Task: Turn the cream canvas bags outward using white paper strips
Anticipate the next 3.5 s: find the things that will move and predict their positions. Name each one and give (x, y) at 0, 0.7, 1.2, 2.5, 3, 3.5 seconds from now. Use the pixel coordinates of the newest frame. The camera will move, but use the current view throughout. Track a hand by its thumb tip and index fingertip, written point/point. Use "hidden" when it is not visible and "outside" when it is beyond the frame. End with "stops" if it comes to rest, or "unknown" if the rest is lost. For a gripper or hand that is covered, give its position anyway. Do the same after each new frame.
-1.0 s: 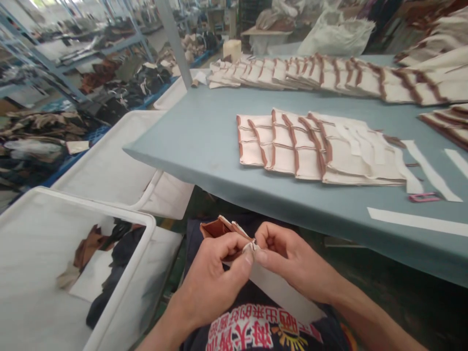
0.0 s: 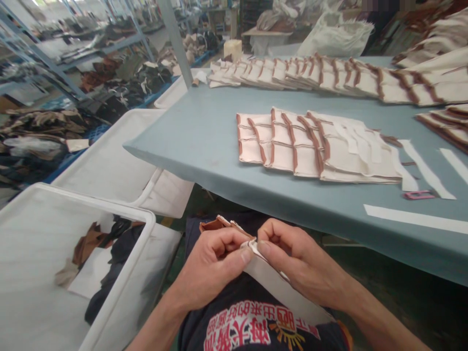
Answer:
cream canvas bag with brown lining: (256, 267) (258, 259) (257, 258) (248, 266) (232, 234) (239, 252)
white paper strip: (287, 290) (291, 278) (286, 276) (266, 265) (269, 249) (265, 260)
left hand: (257, 249)/(257, 258) (254, 234)/(259, 252) (252, 233)/(256, 249) (246, 233)/(245, 252) (242, 239)/(249, 249) (244, 238)/(246, 254)
right hand: (255, 240)/(268, 256) (262, 240)/(260, 247) (262, 233)/(265, 247) (254, 232)/(249, 237) (251, 243)/(249, 246) (247, 244)/(249, 250)

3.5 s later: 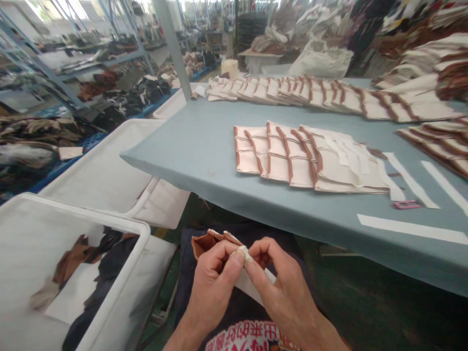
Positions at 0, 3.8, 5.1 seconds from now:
cream canvas bag with brown lining: (238, 265) (243, 219) (239, 276)
white paper strip: (265, 273) (261, 227) (258, 278)
white paper strip: (337, 150) (327, 199) (279, 243)
left hand: (243, 251)/(245, 267) (259, 199)/(252, 209) (240, 224)/(244, 251)
right hand: (246, 257)/(248, 263) (317, 164)/(312, 183) (260, 214)/(269, 232)

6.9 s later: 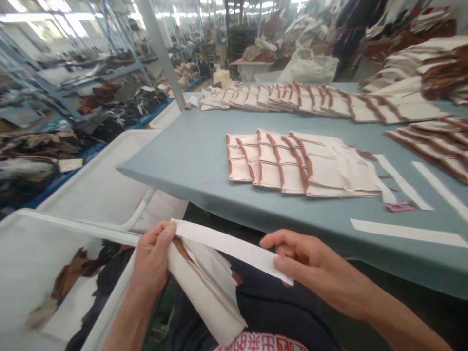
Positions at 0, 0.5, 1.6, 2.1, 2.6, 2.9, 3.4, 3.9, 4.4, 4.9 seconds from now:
cream canvas bag with brown lining: (206, 291) (205, 299) (202, 275) (224, 263) (226, 266) (229, 268) (230, 267) (230, 265) (234, 272) (230, 294)
white paper strip: (233, 248) (220, 267) (220, 248) (232, 251) (237, 247) (238, 247) (242, 246) (244, 246) (252, 280) (257, 312)
left hand: (177, 224)/(176, 238) (213, 248)/(205, 276) (185, 238)/(185, 260) (221, 246)/(231, 264) (224, 250)/(239, 259) (227, 249)/(243, 256) (227, 247)/(241, 262) (225, 252)/(238, 263) (223, 255)/(220, 279) (220, 268)/(214, 292)
right hand: (268, 260)/(262, 256) (268, 241)/(263, 227) (215, 241)/(229, 259) (227, 246)/(242, 263) (232, 240)/(246, 256) (232, 241)/(243, 256) (232, 237)/(243, 250) (229, 237)/(239, 250) (226, 248)/(241, 256) (226, 258)/(245, 273)

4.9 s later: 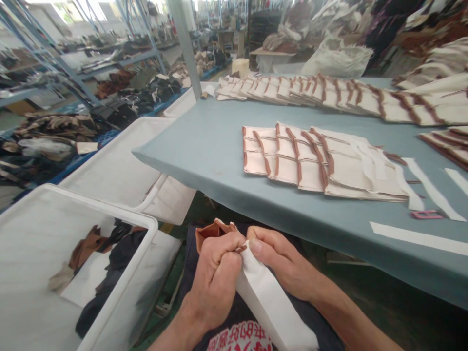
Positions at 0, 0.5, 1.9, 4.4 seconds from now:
cream canvas bag with brown lining: (249, 278) (248, 294) (259, 290) (246, 275)
white paper strip: (276, 297) (278, 316) (274, 315) hidden
left hand: (238, 252)/(232, 274) (242, 259)/(255, 275) (250, 266)/(234, 285) (189, 312)/(159, 308)
right hand: (247, 242)/(262, 261) (251, 257)/(244, 230) (273, 265)/(271, 282) (253, 226)/(247, 250)

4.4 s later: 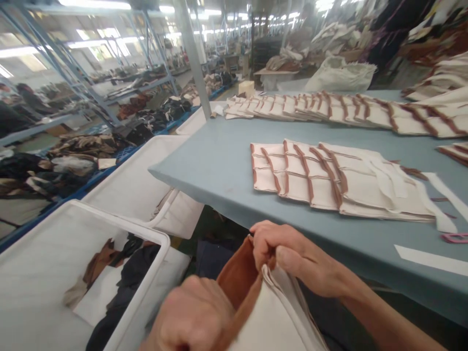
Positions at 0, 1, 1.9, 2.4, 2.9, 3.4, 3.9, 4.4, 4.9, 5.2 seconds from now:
cream canvas bag with brown lining: (263, 307) (288, 327) (268, 345) (257, 339) (253, 334) (257, 336) (264, 337) (279, 324) (260, 326) (261, 333)
left hand: (211, 346)/(178, 337) (274, 284)/(277, 296) (270, 297)/(258, 300) (261, 281)/(250, 291) (252, 276)/(249, 285) (249, 279)/(252, 291) (263, 281)/(259, 294) (261, 270)/(256, 291) (254, 273)/(246, 290) (257, 277)/(248, 294)
right hand: (269, 257)/(262, 277) (292, 296)/(307, 293) (278, 283)/(284, 295) (268, 277)/(272, 292) (267, 275)/(271, 290) (267, 276)/(270, 293) (268, 273)/(274, 290) (282, 267)/(266, 247) (267, 268)/(266, 283) (265, 271)/(271, 289)

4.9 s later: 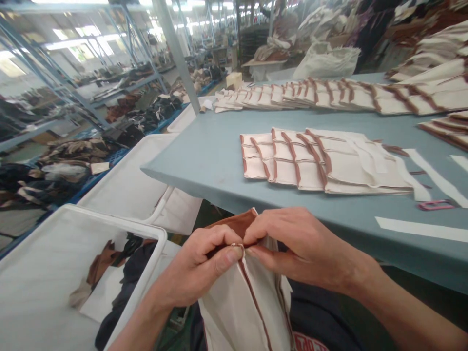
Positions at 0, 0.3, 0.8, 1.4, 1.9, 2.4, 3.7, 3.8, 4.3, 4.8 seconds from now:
cream canvas bag with brown lining: (243, 291) (244, 297) (243, 300) (249, 305) (261, 289) (255, 294) (249, 307) (252, 309) (254, 314) (266, 296)
left hand: (239, 247)/(232, 264) (242, 251)/(235, 267) (245, 251)/(236, 268) (244, 255)/(238, 271) (251, 249)/(239, 261) (235, 254)/(235, 267) (252, 260)/(239, 272) (254, 262)/(239, 273) (264, 281)/(230, 287) (226, 260)/(219, 262)
right hand: (249, 241)/(248, 254) (248, 244)/(255, 261) (260, 240)/(256, 251) (257, 247)/(262, 259) (256, 255)/(265, 258) (252, 257)/(265, 262) (266, 260)/(269, 274) (266, 261)/(269, 273) (268, 271)/(270, 283) (275, 261)/(287, 268)

